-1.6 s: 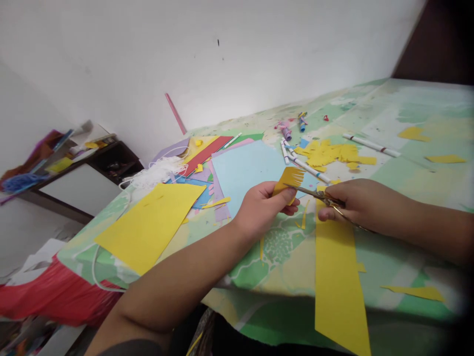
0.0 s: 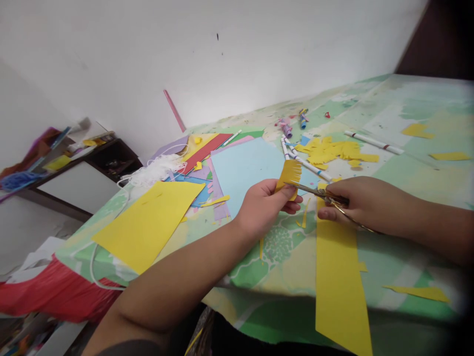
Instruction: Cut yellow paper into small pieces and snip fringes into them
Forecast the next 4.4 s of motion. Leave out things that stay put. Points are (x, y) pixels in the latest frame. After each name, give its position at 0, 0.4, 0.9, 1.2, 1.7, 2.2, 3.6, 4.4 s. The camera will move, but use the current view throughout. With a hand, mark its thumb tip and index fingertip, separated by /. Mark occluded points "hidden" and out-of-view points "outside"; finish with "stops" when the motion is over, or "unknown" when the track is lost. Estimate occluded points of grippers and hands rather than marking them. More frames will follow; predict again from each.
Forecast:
small fringed yellow paper strip: (289, 179) (289, 179) (290, 178) (289, 177) (288, 176) (292, 177) (284, 169) (292, 175)

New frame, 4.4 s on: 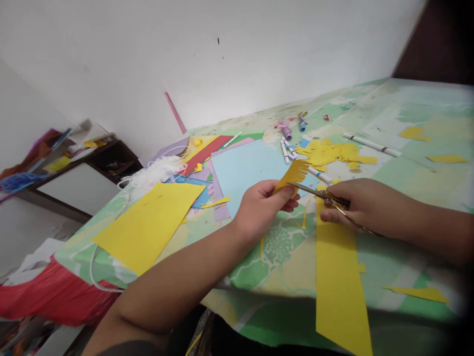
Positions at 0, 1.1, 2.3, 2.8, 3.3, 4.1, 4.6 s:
small fringed yellow paper strip: (292, 177) (294, 178) (283, 168) (291, 173) (291, 173) (288, 172) (294, 174)
left hand: (296, 186)/(296, 192) (299, 187)/(296, 193) (287, 180)/(287, 188) (297, 184)/(296, 191) (295, 185)/(295, 191) (293, 185)/(293, 193) (297, 187)/(298, 196)

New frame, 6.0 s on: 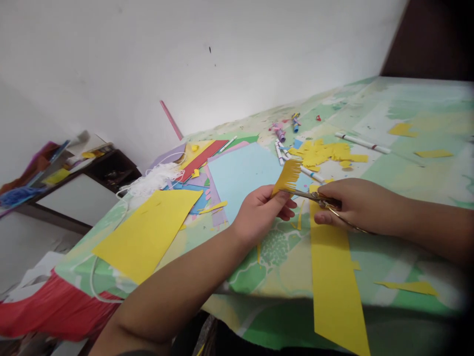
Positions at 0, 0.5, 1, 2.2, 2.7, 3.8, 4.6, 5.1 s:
left hand: (290, 189)/(291, 201) (292, 194)/(297, 205) (292, 194)/(295, 204) (287, 190)/(290, 200) (286, 193)/(288, 199) (295, 197)/(295, 208) (292, 197)/(296, 207) (288, 195)/(292, 204)

